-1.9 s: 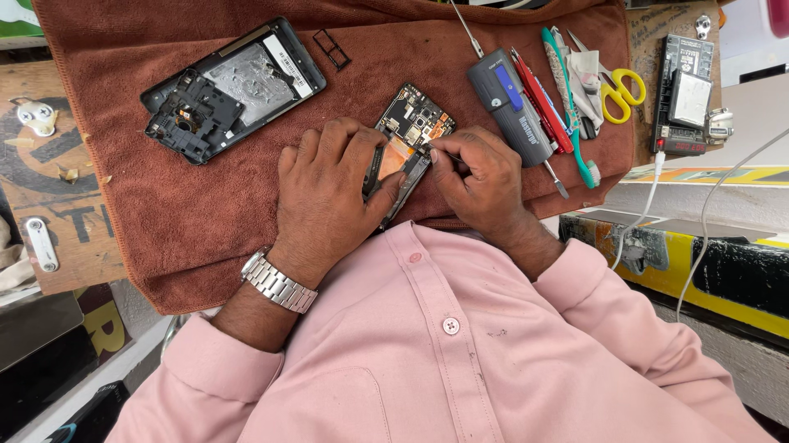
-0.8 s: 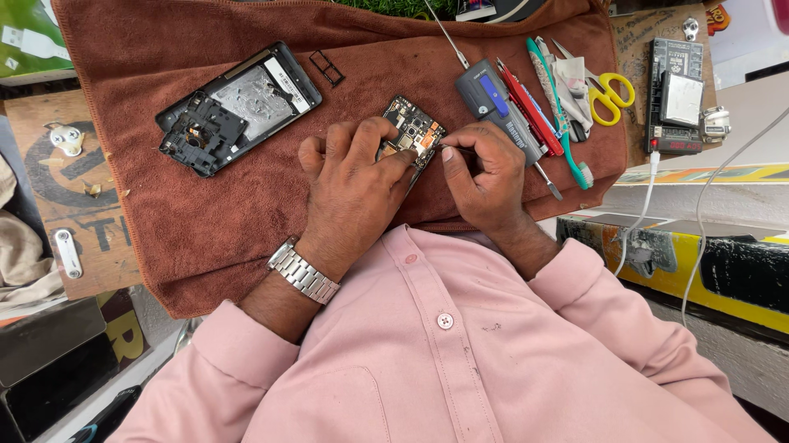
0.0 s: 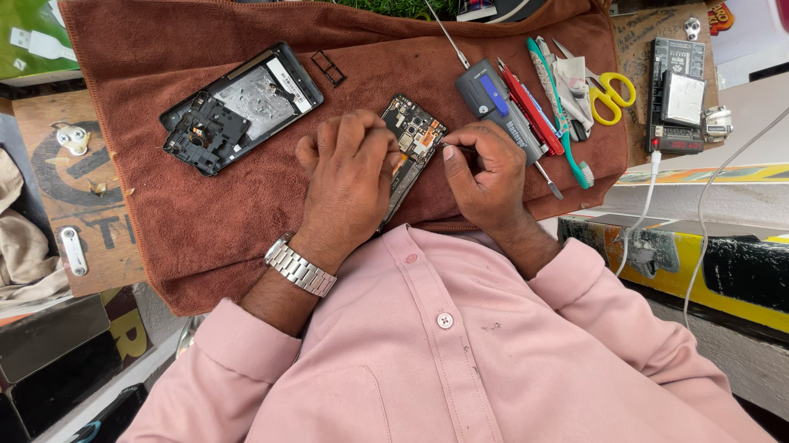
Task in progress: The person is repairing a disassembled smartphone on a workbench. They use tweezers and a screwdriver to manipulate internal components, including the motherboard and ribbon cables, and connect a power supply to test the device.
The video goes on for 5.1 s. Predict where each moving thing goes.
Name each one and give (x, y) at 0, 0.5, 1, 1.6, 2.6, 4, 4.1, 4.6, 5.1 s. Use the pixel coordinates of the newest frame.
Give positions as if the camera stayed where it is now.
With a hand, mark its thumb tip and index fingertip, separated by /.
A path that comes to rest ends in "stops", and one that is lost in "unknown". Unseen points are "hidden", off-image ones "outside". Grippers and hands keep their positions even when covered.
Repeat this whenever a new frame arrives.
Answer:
opened smartphone chassis with motherboard: (398, 160) (392, 163) (385, 166) (380, 168) (385, 165) (398, 158) stops
left hand: (398, 159)/(393, 145) (360, 148)/(348, 146) (377, 158)/(355, 137) (380, 161)/(354, 142) (365, 152)/(340, 151) (377, 175)/(356, 121) (376, 175)/(357, 121) (373, 177)/(360, 130) (374, 176)/(364, 135)
right hand: (449, 146)/(448, 142) (436, 146)/(439, 136) (396, 132)/(394, 124) (389, 137)/(388, 128) (435, 144)/(435, 147) (388, 170)/(384, 162) stops

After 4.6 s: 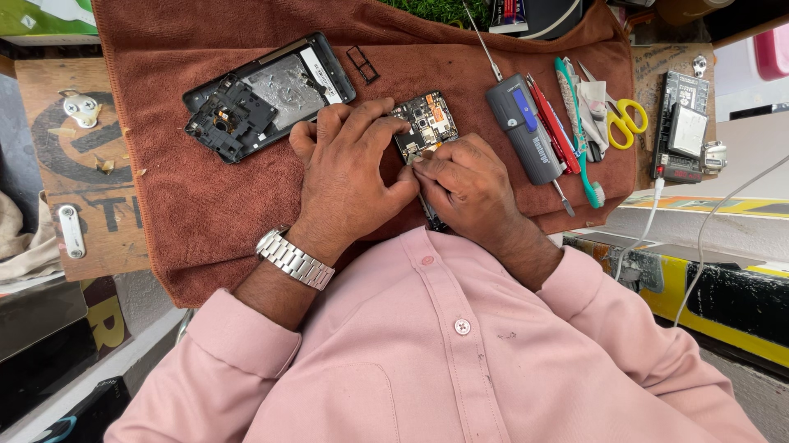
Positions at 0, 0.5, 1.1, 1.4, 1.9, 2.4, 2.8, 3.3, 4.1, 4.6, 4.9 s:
opened smartphone chassis with motherboard: (434, 160) (434, 158) (433, 156) (432, 156) (433, 156) (432, 156) (433, 157) (443, 138) (425, 153) (428, 161) (425, 163)
left hand: (404, 175)/(398, 126) (405, 174)/(401, 132) (405, 168)/(403, 133) (406, 169)/(402, 134) (407, 167)/(403, 133) (408, 167)/(403, 134) (409, 168)/(403, 135) (417, 142)/(417, 114) (396, 125)/(391, 124) (396, 136)/(390, 136) (397, 139)/(394, 133)
right hand: (415, 171)/(415, 163) (416, 172)/(415, 161) (417, 168)/(416, 157) (419, 169)/(416, 156) (420, 168)/(419, 156) (422, 164)/(420, 154) (423, 168)/(421, 155) (433, 142)/(435, 140) (450, 137)/(455, 128) stops

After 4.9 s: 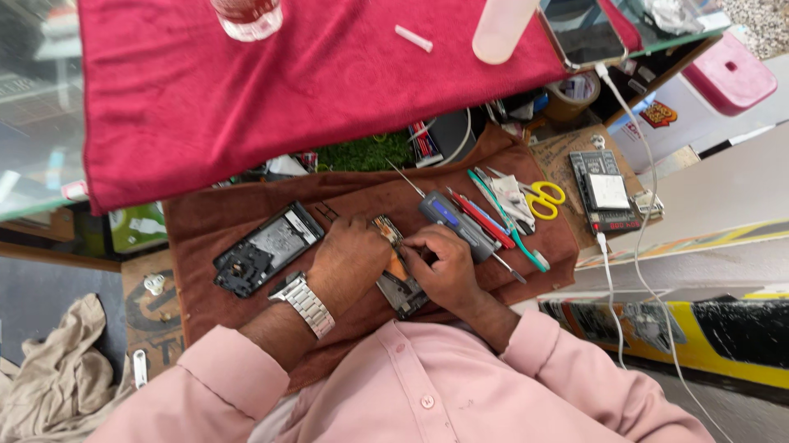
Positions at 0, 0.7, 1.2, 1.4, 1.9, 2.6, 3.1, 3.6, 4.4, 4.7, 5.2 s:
left hand: (372, 256)/(369, 252) (373, 249)/(365, 246) (375, 255)/(370, 249) (371, 251)/(367, 249) (368, 236)/(362, 233) (163, 282)/(168, 283) (153, 301)/(175, 305) (153, 292)/(174, 296) (169, 284)/(173, 294) (189, 276)/(190, 289) (170, 281)/(185, 300)
right hand: (406, 249)/(406, 244) (405, 248)/(408, 242) (402, 250)/(406, 244) (402, 251)/(404, 245) (402, 252)/(405, 246) (400, 249)/(401, 243) (383, 248)/(379, 244) (379, 249)/(376, 244) (377, 247)/(372, 243) stops

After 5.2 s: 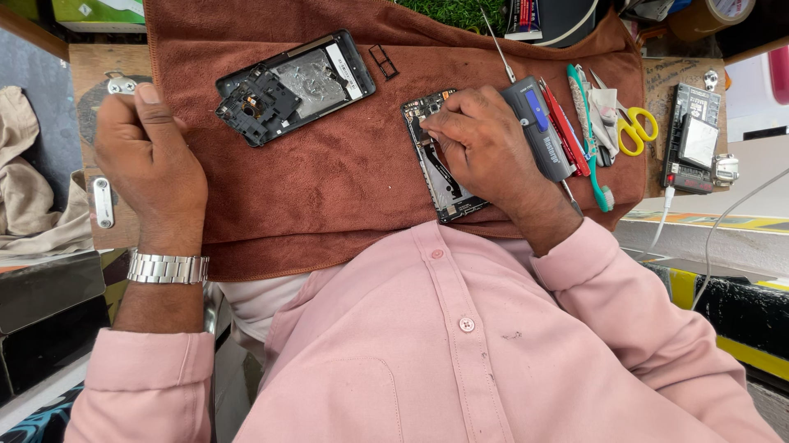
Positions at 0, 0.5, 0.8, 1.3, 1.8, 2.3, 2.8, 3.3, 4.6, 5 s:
opened smartphone chassis with motherboard: (445, 155) (446, 156) (445, 155) (449, 157) (449, 157) (449, 157) (443, 156) (450, 157) (450, 157) (402, 139)
red tweezers: (566, 129) (566, 129) (566, 129) (566, 129) (566, 129) (566, 129) (566, 129) (566, 129) (596, 94) (612, 154)
L-shaped silver metal shield: hidden hidden hidden (438, 131) (439, 130) (471, 111) (540, 168) (498, 162) (539, 161) (539, 161)
small dark metal bracket: hidden hidden (141, 127) (150, 127) (156, 127) hidden hidden hidden (207, 117) hidden
left hand: (145, 90)/(164, 126) (157, 91)/(173, 138) (158, 108)/(138, 86) (180, 120)/(132, 82) (177, 115)/(141, 88) (205, 117)/(180, 99) (455, 168)/(470, 157) (285, 155)/(249, 127) (342, 150)/(317, 95) (514, 229)/(494, 181)
right hand: (440, 132)/(426, 125) (432, 130)/(426, 117) (430, 140)/(433, 121) (434, 143)/(441, 127) (440, 141)/(440, 122) (472, 117)/(476, 107) (532, 174)/(539, 166) (505, 166)/(511, 151) (602, 105)/(609, 102) (645, 119)/(635, 100)

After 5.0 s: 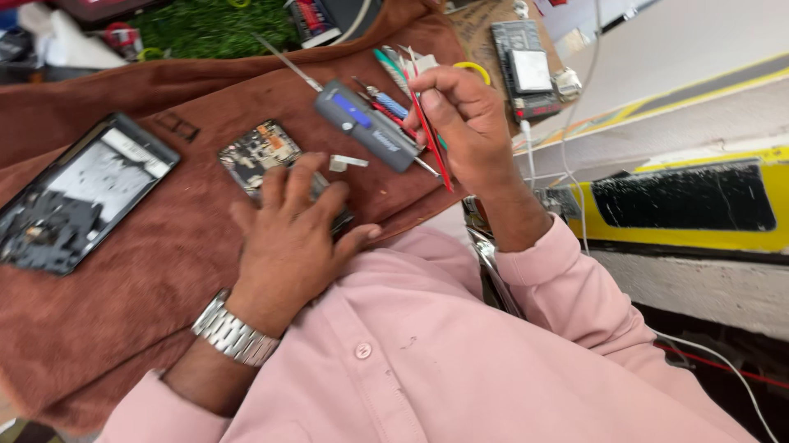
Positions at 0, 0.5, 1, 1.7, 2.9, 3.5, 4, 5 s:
opened smartphone chassis with motherboard: (284, 178) (234, 202) (235, 202) (240, 200) (243, 198) (251, 202) stops
red tweezers: (430, 133) (566, 177) (582, 113) (556, 71) (563, 157) (577, 162) (590, 150) (595, 147)
white USB cable: (525, 129) (525, 129) (525, 129) (525, 129) (547, 132) (560, 140) (558, 137) (553, 130)
left hand: (375, 233)/(341, 197) (289, 261)/(266, 256) (288, 250)/(266, 253) (290, 248)/(267, 251) (288, 248)/(266, 253) (376, 224)/(368, 199) (534, 140)/(560, 108) (527, 147)/(553, 105)
right hand: (429, 96)/(418, 83) (521, 149)/(529, 136) (556, 109)/(577, 71) (544, 87)/(537, 51) (544, 130)/(551, 135) (556, 133)/(561, 139) (551, 133)/(561, 136) (549, 130)/(555, 130)

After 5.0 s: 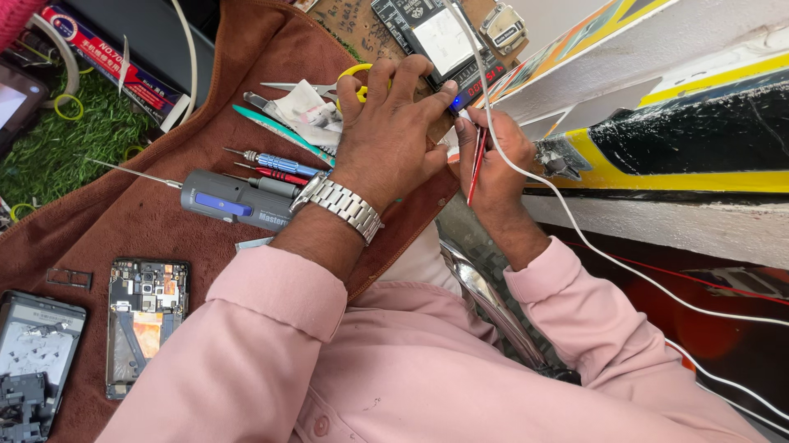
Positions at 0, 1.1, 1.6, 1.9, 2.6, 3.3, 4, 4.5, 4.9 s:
opened smartphone chassis with motherboard: (147, 329) (131, 322) (156, 338) (157, 337) (164, 334) (153, 342) (180, 327) (169, 335) (177, 325)
red tweezers: (477, 160) (329, 315) (213, 338) (199, 334) (203, 342) (199, 353) (212, 307) (198, 326) (209, 305)
white USB cable: (465, 117) (420, 183) stops
left hand: (437, 150)/(450, 91) (173, 363)/(65, 339) (176, 384)/(100, 346) (182, 380)/(108, 342) (183, 378)/(116, 340) (141, 355)/(114, 329) (146, 336)/(139, 333) (139, 347)/(128, 336) (159, 336)/(136, 327)
right hand: (459, 119)/(469, 114) (303, 304)/(302, 282) (190, 346)/(179, 331) (177, 345)/(163, 331) (205, 341)/(168, 343) (195, 354)/(163, 348) (196, 314)/(184, 296) (188, 333)/(168, 316) (199, 315)/(179, 295)

